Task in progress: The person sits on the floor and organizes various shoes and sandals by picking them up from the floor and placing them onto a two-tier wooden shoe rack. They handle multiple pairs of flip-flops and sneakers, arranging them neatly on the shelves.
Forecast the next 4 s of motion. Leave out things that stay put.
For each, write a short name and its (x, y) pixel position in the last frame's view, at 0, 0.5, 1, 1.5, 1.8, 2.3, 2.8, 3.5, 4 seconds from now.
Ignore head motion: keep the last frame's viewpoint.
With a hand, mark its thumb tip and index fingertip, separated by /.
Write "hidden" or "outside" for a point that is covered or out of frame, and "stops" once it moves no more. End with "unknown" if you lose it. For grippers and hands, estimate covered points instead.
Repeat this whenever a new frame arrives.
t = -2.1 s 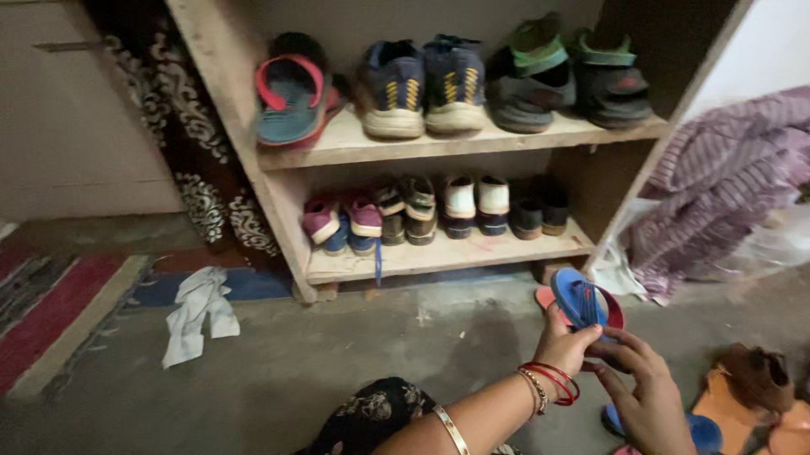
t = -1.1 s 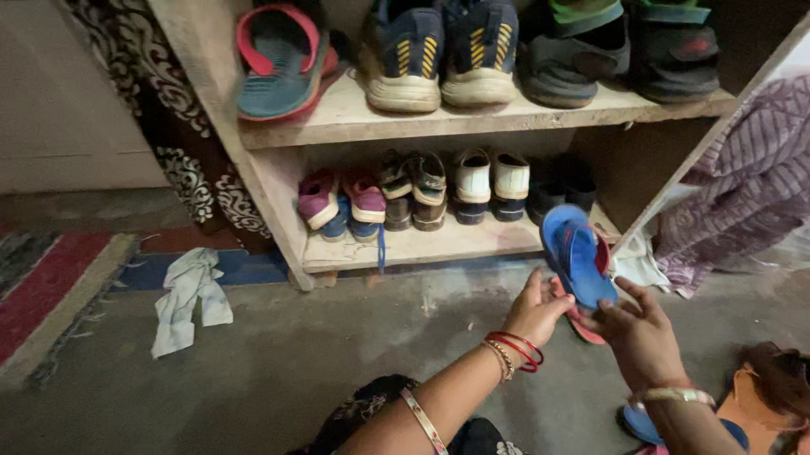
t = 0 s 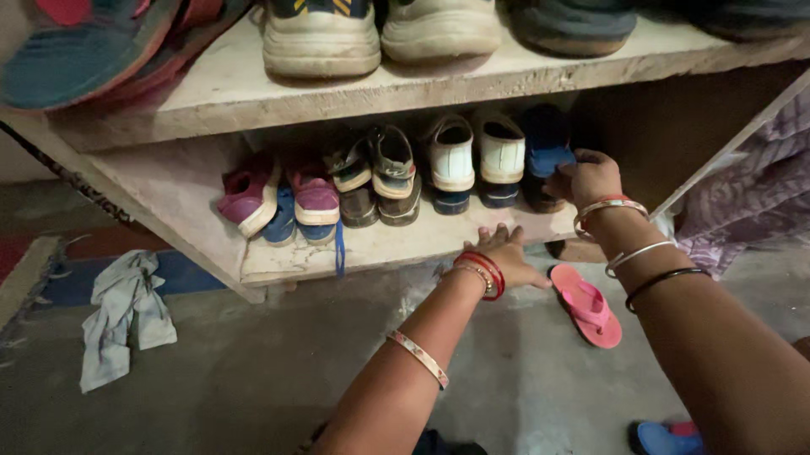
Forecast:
small blue flip-flop with red strap: (668, 439) (668, 439) (668, 439) (697, 438) (695, 433) (653, 381) (628, 348) (654, 268) (644, 180)
left hand: (544, 288)/(516, 227) (546, 299)/(522, 231) (550, 315)/(535, 244) (626, 446)/(616, 372) outside/(621, 391) (658, 432)/(618, 360) (643, 392)/(608, 324) (584, 308)/(557, 255) (545, 303)/(514, 240)
right hand: (565, 164)/(564, 154) (590, 184)/(598, 172) (688, 350)/(690, 332) (663, 454)/(690, 433) (675, 441)/(713, 439) (678, 422)/(691, 384) (661, 409)/(664, 379) (690, 322)/(680, 291) (669, 219)/(678, 202)

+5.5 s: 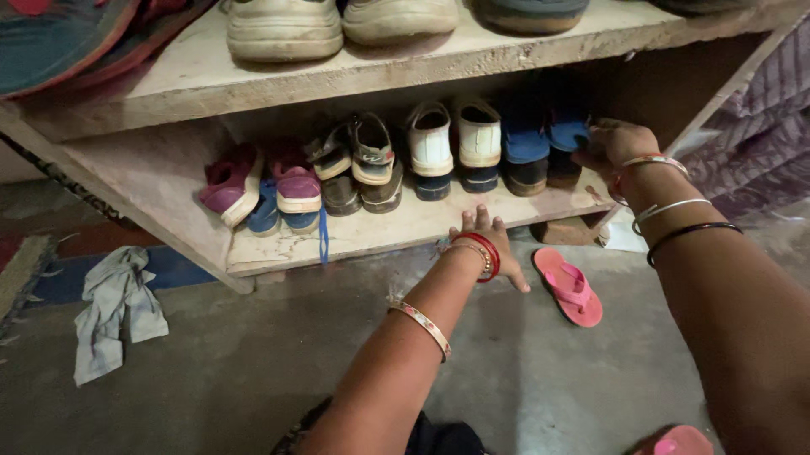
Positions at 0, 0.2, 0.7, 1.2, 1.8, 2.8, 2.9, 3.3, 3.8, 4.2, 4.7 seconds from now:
small pink flip-flop: (568, 287) (568, 287) (568, 287) (565, 282) (564, 279) (591, 270) (606, 278) (626, 327) outside outside outside
left hand: (524, 293)/(496, 214) (523, 293)/(495, 214) (524, 293)/(496, 212) (523, 296)/(497, 211) (521, 297)/(495, 213) (532, 289)/(493, 220) (539, 280)/(498, 221) (563, 310)/(544, 252) (518, 426)/(528, 414) outside outside
right hand: (600, 133)/(593, 125) (597, 131)/(589, 127) (591, 215)/(586, 208) (565, 294)/(570, 286) (559, 300)/(556, 288) (612, 284)/(601, 285) (630, 302)/(622, 299) (657, 363)/(671, 338) outside outside outside

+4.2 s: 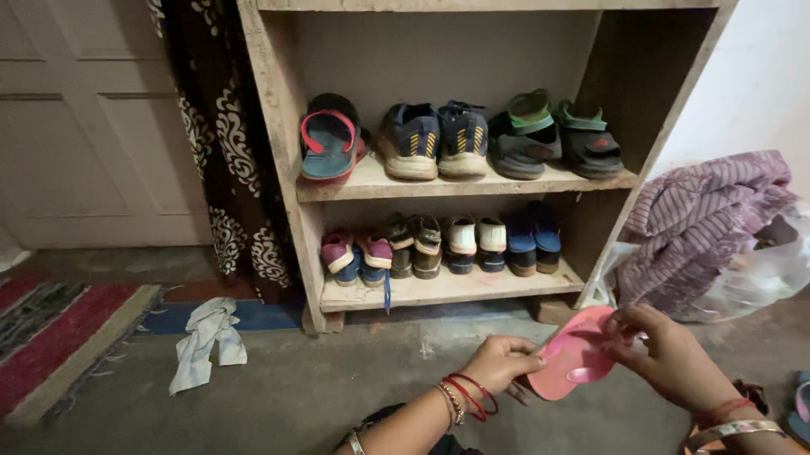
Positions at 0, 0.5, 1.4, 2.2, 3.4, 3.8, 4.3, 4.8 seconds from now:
small pink flip-flop: (576, 353) (593, 344) (571, 250) (583, 121) (529, 95) (529, 98) (531, 105) (531, 105)
left hand: (542, 360)/(544, 361) (571, 368)/(566, 357) (566, 285)/(562, 279) (567, 200)/(538, 167) (544, 173)/(527, 128) (546, 171)/(520, 121) (552, 179)/(517, 112) (567, 209)/(537, 141)
right hand: (602, 346)/(611, 329) (614, 376)/(637, 338) (586, 310)/(586, 272) (583, 152)/(595, 130) (526, 117)/(533, 105) (529, 116)/(535, 109) (548, 126)/(555, 107) (646, 176)/(655, 161)

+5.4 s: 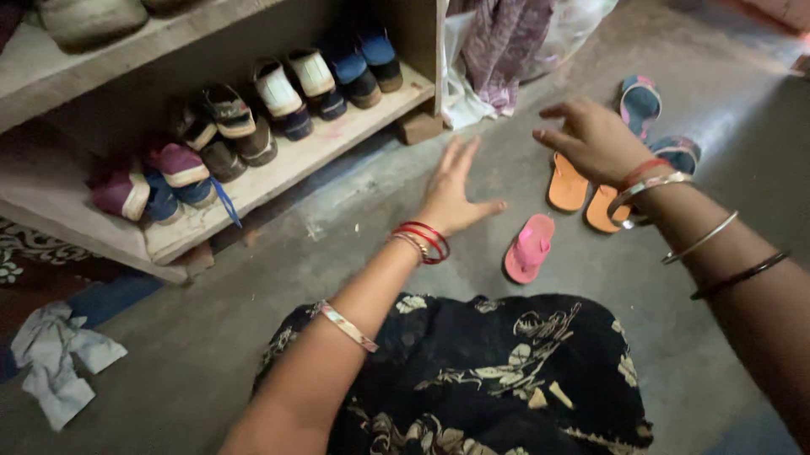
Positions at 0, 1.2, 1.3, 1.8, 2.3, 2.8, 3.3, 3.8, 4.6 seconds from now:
small pink flip-flop: (530, 248) (527, 246) (529, 246) (522, 225) (525, 187) (522, 133) (494, 64) outside outside
left hand: (503, 209)/(475, 135) (525, 297)/(513, 244) (524, 295)/(513, 242) (522, 263)/(499, 201) (513, 189)/(494, 149) (482, 116)/(466, 86) (443, 44)/(444, 40) outside outside
right hand: (542, 137)/(549, 120) (519, 284)/(511, 276) (516, 281)/(510, 273) (533, 238)/(525, 219) (536, 203)/(535, 180) (536, 187)/(544, 107) (545, 106)/(532, 62) outside outside

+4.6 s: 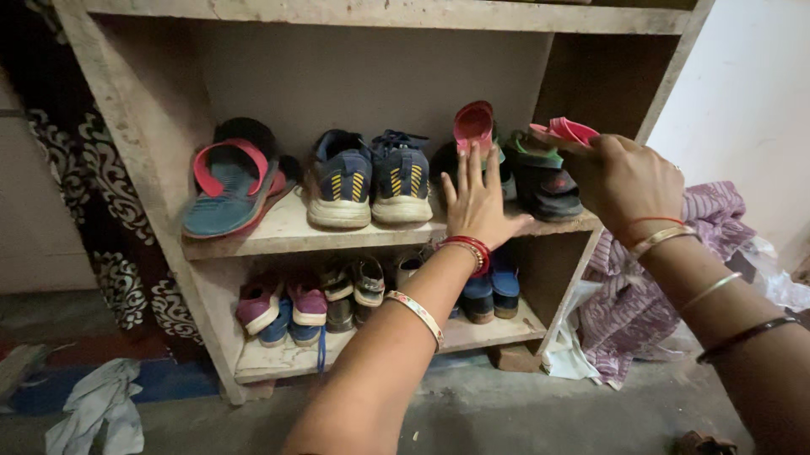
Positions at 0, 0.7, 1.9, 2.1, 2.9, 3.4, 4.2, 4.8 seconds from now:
small pink flip-flop: (570, 133) (523, 111) (519, 136) stops
left hand: (529, 219)/(490, 144) (500, 238)/(482, 158) (505, 244)/(480, 160) (518, 255)/(490, 173) outside/(663, 402) outside outside outside
right hand: (575, 160)/(591, 154) (538, 128)/(538, 118) (575, 200)/(577, 150) (647, 267)/(655, 211) outside outside outside outside

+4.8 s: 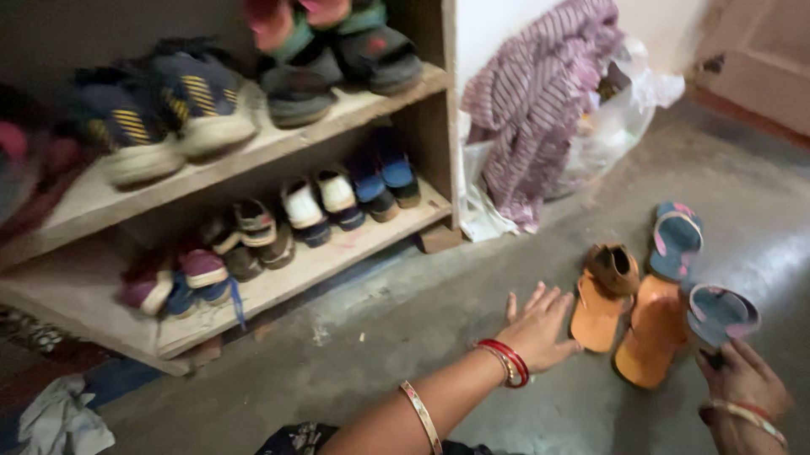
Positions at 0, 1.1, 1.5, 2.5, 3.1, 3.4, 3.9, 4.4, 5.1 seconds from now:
teal flip-flop with lilac strap: (721, 316) (291, 203) outside outside outside outside outside outside hidden
left hand: (580, 349)/(566, 292) (343, 312)/(222, 218) (67, 279)/outside outside outside outside (111, 177)/(67, 104) (393, 183)/(370, 105) (577, 277)/(561, 220)
right hand: (729, 346)/(734, 336) (456, 270)/(465, 218) (112, 261)/(128, 206) outside outside outside (147, 163)/(134, 99) (417, 144)/(433, 79) (627, 233)/(640, 211)

